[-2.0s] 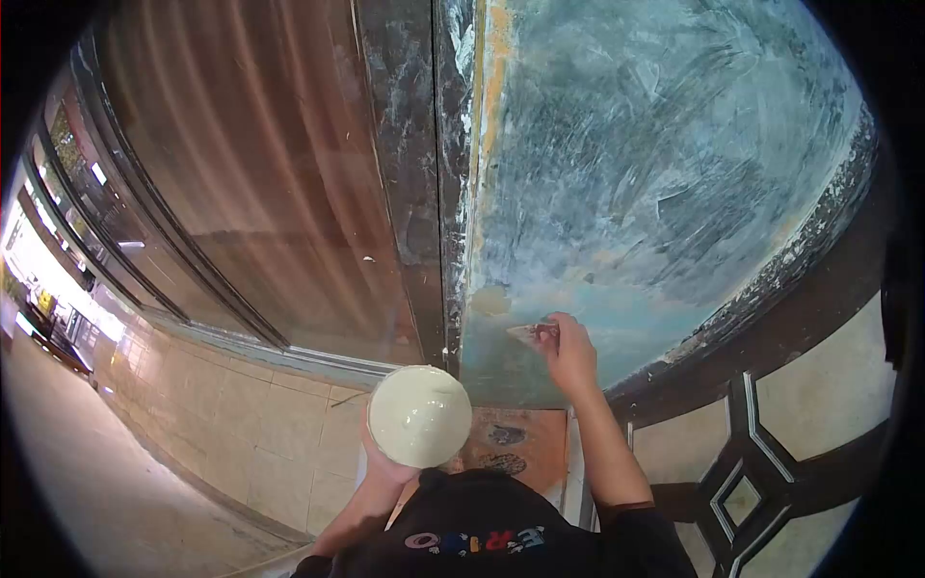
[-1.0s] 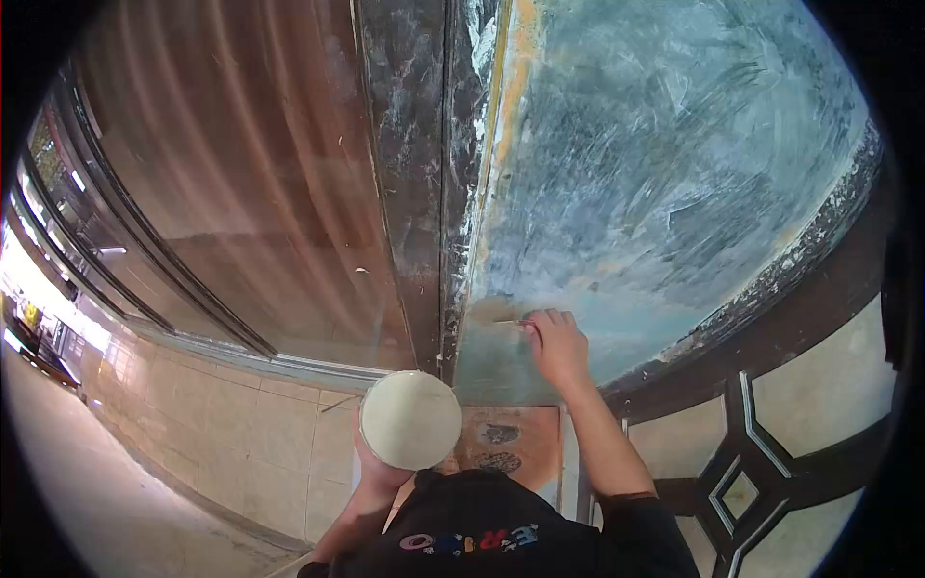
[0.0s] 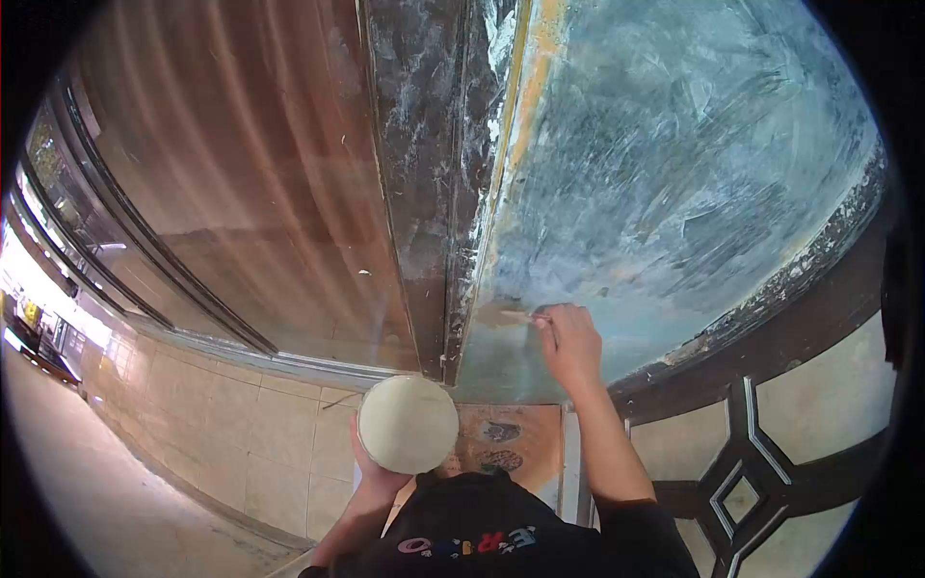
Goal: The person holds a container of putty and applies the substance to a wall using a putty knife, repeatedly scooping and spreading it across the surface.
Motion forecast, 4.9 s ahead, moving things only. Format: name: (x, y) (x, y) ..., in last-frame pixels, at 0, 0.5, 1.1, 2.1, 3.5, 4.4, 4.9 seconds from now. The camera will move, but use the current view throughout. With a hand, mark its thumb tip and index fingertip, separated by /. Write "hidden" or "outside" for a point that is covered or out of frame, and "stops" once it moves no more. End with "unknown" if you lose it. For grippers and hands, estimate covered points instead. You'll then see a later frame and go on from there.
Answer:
round white tub of putty: (408, 425) (393, 427) (376, 429) (446, 422) hidden (421, 425) (412, 436)
red-handled putty knife: (526, 316) (504, 330) (491, 313) (521, 390) (565, 393) (550, 342) (544, 322)
left hand: (351, 412)/(399, 390) (353, 430)/(381, 396) (395, 467)/(347, 407) (386, 403)/(441, 385) unknown
right hand: (541, 320)/(543, 318) (522, 330)/(524, 326) (509, 319)/(511, 314) (525, 367)/(516, 347) (583, 385)/(566, 351) (563, 342)/(566, 340) (563, 329)/(562, 324)

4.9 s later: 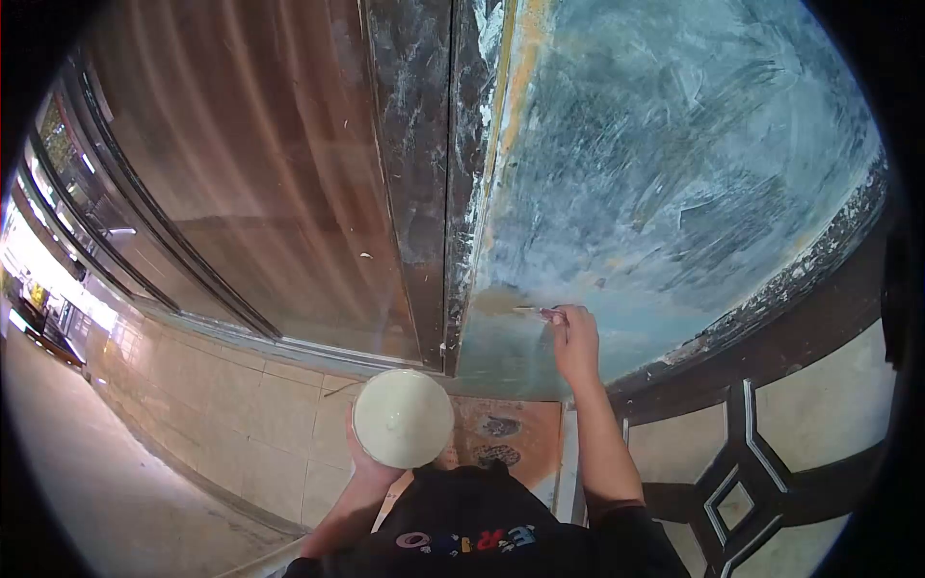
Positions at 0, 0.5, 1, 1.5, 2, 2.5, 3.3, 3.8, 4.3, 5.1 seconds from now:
round white tub of putty: (403, 418) (408, 414) (405, 413) (402, 412) (390, 411) (368, 404) (395, 413) (412, 419) (483, 414) hidden
red-handled putty knife: (541, 311) (539, 319) (536, 316) (532, 309) (520, 304) (512, 300) (496, 321) (552, 327) (548, 388) (580, 385)
left hand: (347, 407)/(392, 381) (351, 399)/(397, 378) (347, 401)/(394, 379) (345, 398)/(396, 377) (335, 398)/(385, 378) (333, 428)/(366, 382) unknown
right hand: (560, 318)/(559, 314) (555, 323)/(554, 318) (557, 319)/(555, 314) (552, 314)/(551, 310) (540, 311)/(539, 306) (529, 309)/(528, 304) (517, 324)/(514, 318) (569, 325)/(574, 312) (558, 372)/(555, 341) (589, 362)/(581, 333)

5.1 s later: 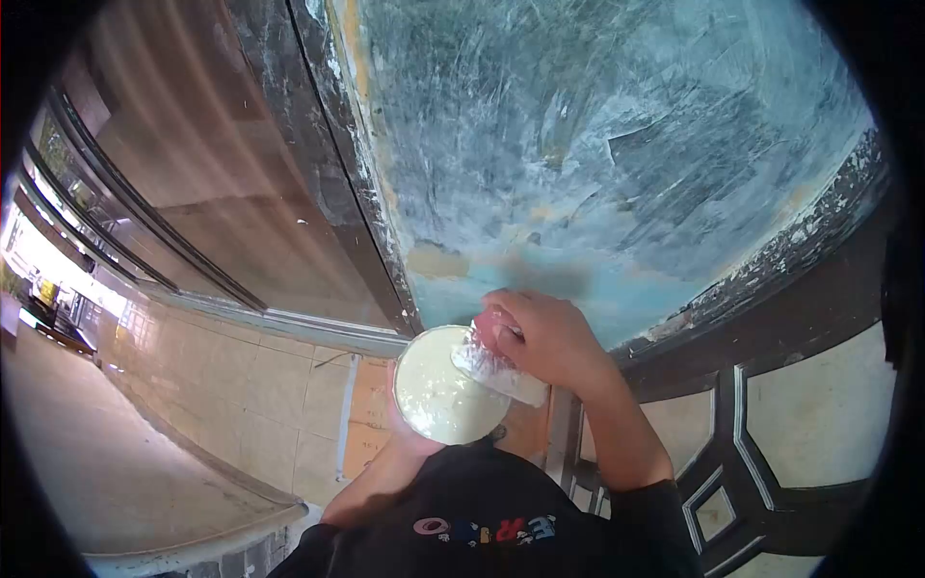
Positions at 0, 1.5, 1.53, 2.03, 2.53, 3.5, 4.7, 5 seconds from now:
round white tub of putty: hidden (331, 371) (326, 371) (340, 371) (345, 371) (341, 365) (325, 379) (317, 384)
red-handled putty knife: (496, 355) (477, 326) (480, 323) (462, 269) (460, 279) (463, 261) (430, 263) (416, 273)
right hand: (506, 329)/(499, 295) (494, 325)/(494, 317) (496, 323)/(497, 315) (482, 273)/(483, 264) (482, 293)/(476, 280) (480, 271)/(482, 263) (451, 275)/(444, 259) (438, 279)/(431, 265)

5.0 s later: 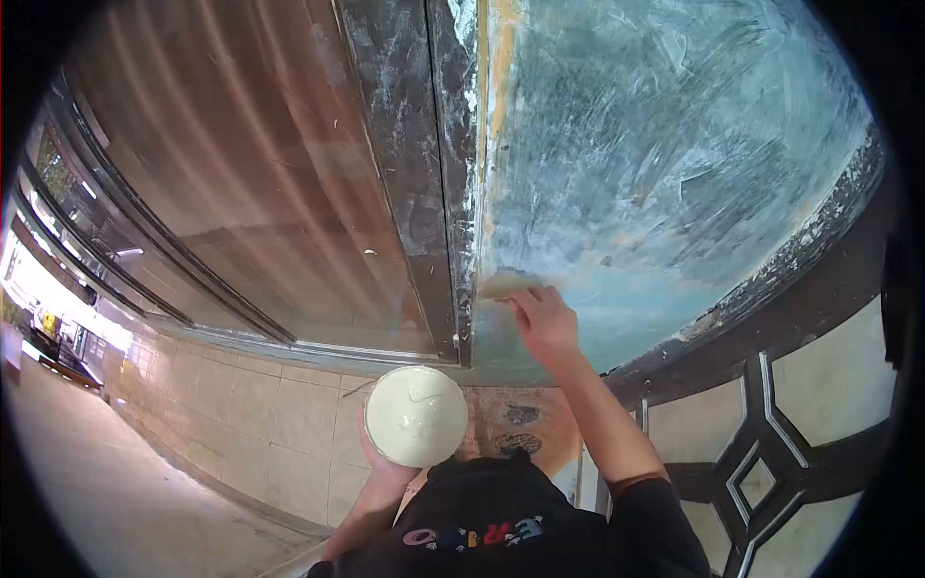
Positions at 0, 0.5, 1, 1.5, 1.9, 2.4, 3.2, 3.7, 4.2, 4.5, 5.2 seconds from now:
round white tub of putty: (416, 416) (402, 421) (399, 414) (453, 414) (480, 416) (493, 419) (502, 417) (496, 409) (452, 394) (442, 399) (444, 397)
red-handled putty knife: (503, 299) (504, 307) (529, 325) (501, 394) (519, 376) (551, 380) (562, 383) (560, 367) (570, 343) (564, 326) (563, 295)
left hand: (379, 421)/(397, 385) (346, 409)/(391, 386) (425, 446)/(387, 385) (435, 433)/(438, 379) (420, 395)/(475, 374) (427, 415)/(479, 379) (439, 407)/(485, 376) (436, 422)/(485, 369) (391, 381)/(442, 357) (399, 412)/(424, 363) (390, 383)/(432, 360)
right hand: (524, 303)/(518, 290) (524, 309)/(521, 299) (552, 312)/(558, 292) (501, 376)/(496, 347) (511, 364)/(505, 337) (546, 359)/(540, 332) (565, 363)/(558, 336) (579, 360)/(577, 342) (588, 339)/(588, 335) (585, 321)/(584, 316) (581, 298)/(578, 294)

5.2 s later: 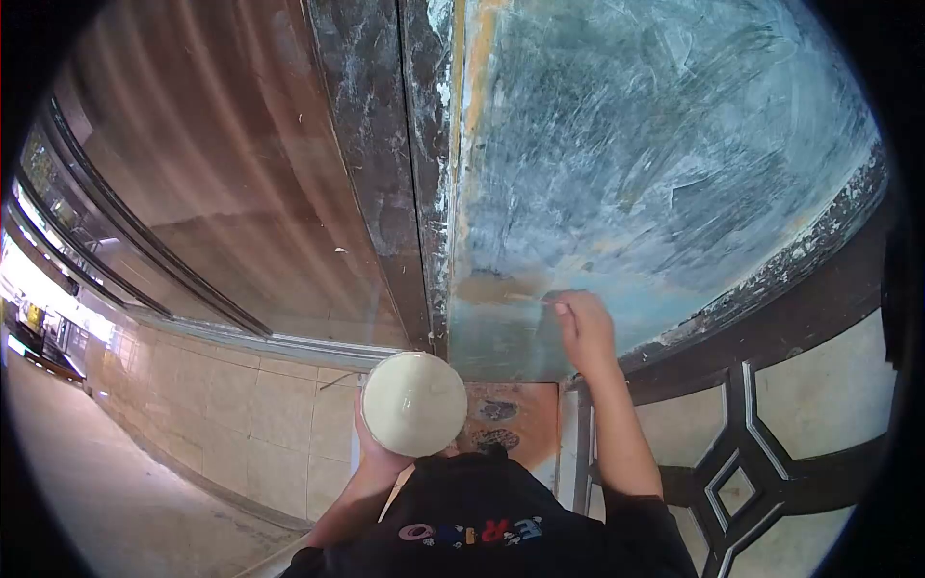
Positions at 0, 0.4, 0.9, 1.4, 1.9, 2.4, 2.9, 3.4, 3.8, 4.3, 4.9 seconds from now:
round white tub of putty: (415, 403) (411, 404) (410, 403) (404, 407) (399, 410) (369, 412) (345, 412) (347, 412) (344, 418) (361, 425) (431, 423)
red-handled putty knife: (541, 301) (537, 283) (542, 285) (525, 282) (544, 284) (531, 288) (516, 302) (481, 312) (502, 285) (558, 280) (516, 402)
right hand: (559, 304)/(556, 300) (558, 291)/(556, 287) (560, 295)/(558, 291) (549, 293)/(548, 288) (562, 293)/(560, 288) (555, 298)/(552, 293) (541, 303)/(540, 298) (506, 311)/(503, 307) (521, 297)/(517, 287) (573, 300)/(573, 293) (527, 381)/(528, 355)

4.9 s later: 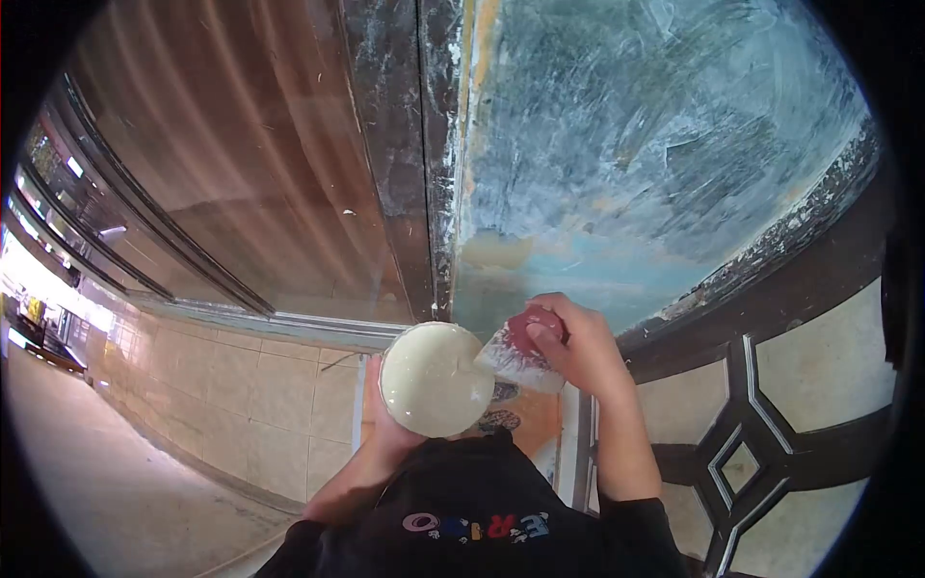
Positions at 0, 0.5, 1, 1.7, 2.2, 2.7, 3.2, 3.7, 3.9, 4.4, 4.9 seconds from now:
round white tub of putty: (437, 380) (491, 385) (536, 377) (549, 389) (517, 378) (486, 370) (453, 365) (452, 371) (435, 370) (442, 366) (442, 364)
red-handled putty knife: (522, 351) (566, 355) (608, 347) (584, 358) (586, 327) (551, 326) (551, 315) (539, 267) (562, 249) (534, 263) (564, 241)
left hand: (372, 356)/(433, 338) (431, 362)/(483, 344) (479, 360)/(525, 338) (496, 363)/(540, 339) (457, 360)/(507, 337) (422, 350)/(476, 326) (389, 350)/(441, 323) (408, 383)/(433, 334) (373, 359)/(420, 328) (382, 354)/(430, 326) (390, 349)/(432, 323)
right hand: (533, 329)/(534, 304) (569, 332)/(564, 304) (609, 327)/(603, 301) (584, 338)/(573, 316) (584, 312)/(577, 293) (565, 315)/(554, 290) (568, 313)/(567, 303) (561, 270)/(560, 260) (584, 264)/(582, 248) (557, 275)/(550, 257) (590, 259)/(582, 243)

